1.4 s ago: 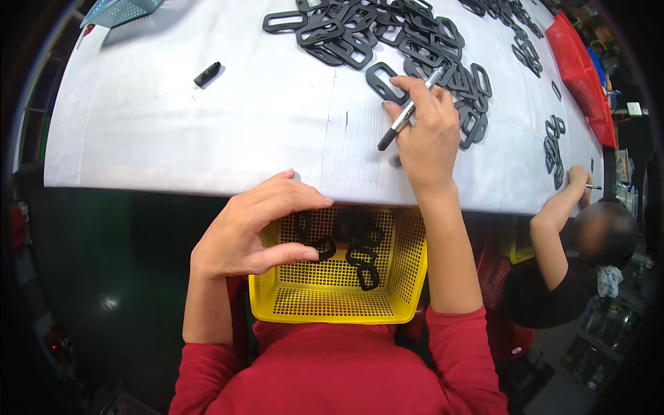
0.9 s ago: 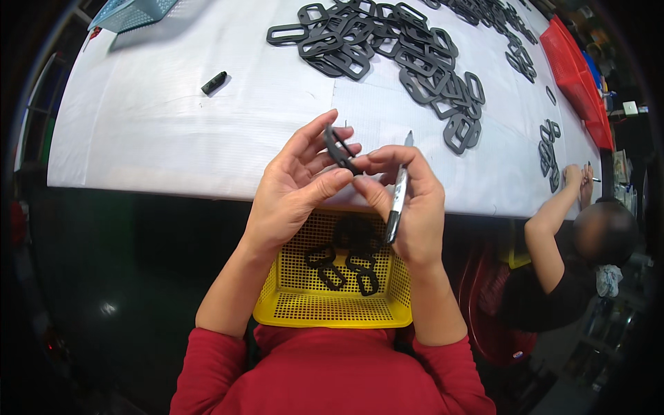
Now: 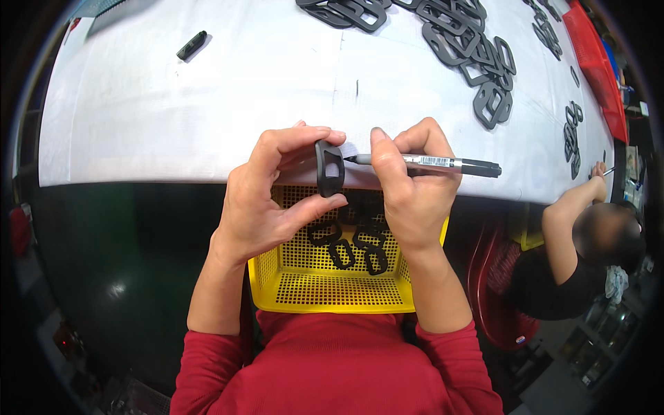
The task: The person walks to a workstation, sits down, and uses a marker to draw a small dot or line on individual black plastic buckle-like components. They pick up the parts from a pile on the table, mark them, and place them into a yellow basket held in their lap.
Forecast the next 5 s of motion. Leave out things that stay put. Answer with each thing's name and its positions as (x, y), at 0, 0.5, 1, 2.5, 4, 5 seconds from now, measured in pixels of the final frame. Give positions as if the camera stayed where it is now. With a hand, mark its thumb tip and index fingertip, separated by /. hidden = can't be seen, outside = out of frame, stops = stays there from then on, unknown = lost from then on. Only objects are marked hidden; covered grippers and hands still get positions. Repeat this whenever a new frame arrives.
silver and black marker: (423, 163) (421, 163) (429, 172) (424, 160) (444, 168) (419, 173)
left hand: (341, 198)/(324, 134) (342, 199)/(325, 134) (332, 215)/(330, 114) (340, 190)/(319, 129) (352, 198)/(333, 114) (341, 201)/(330, 150)
right hand: (375, 136)/(393, 158) (373, 138)/(392, 160) (379, 161)/(387, 136) (374, 135)/(392, 157) (410, 140)/(401, 127) (369, 146)/(387, 166)

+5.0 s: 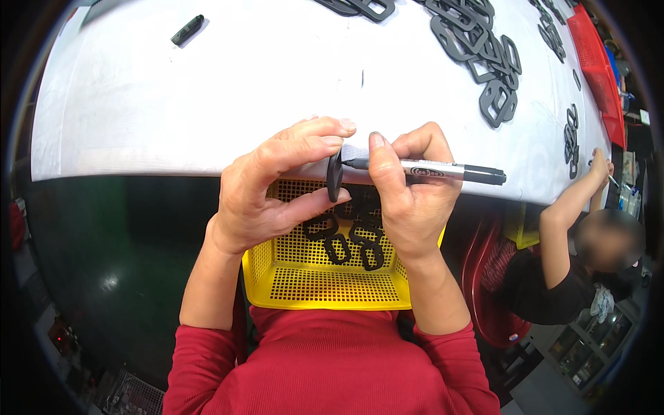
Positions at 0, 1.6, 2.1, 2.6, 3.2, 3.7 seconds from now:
silver and black marker: (425, 170) (442, 165) (422, 169) (421, 170) (514, 116) (500, 120)
left hand: (342, 196)/(333, 144) (332, 198)/(336, 131) (336, 206)/(341, 138) (336, 205)/(341, 138) (320, 231)/(332, 181) (316, 196)/(329, 155)
right hand: (374, 140)/(392, 162) (404, 140)/(411, 155) (373, 143)/(394, 169) (368, 145)/(391, 168) (494, 93)/(506, 83) (474, 105)/(493, 89)

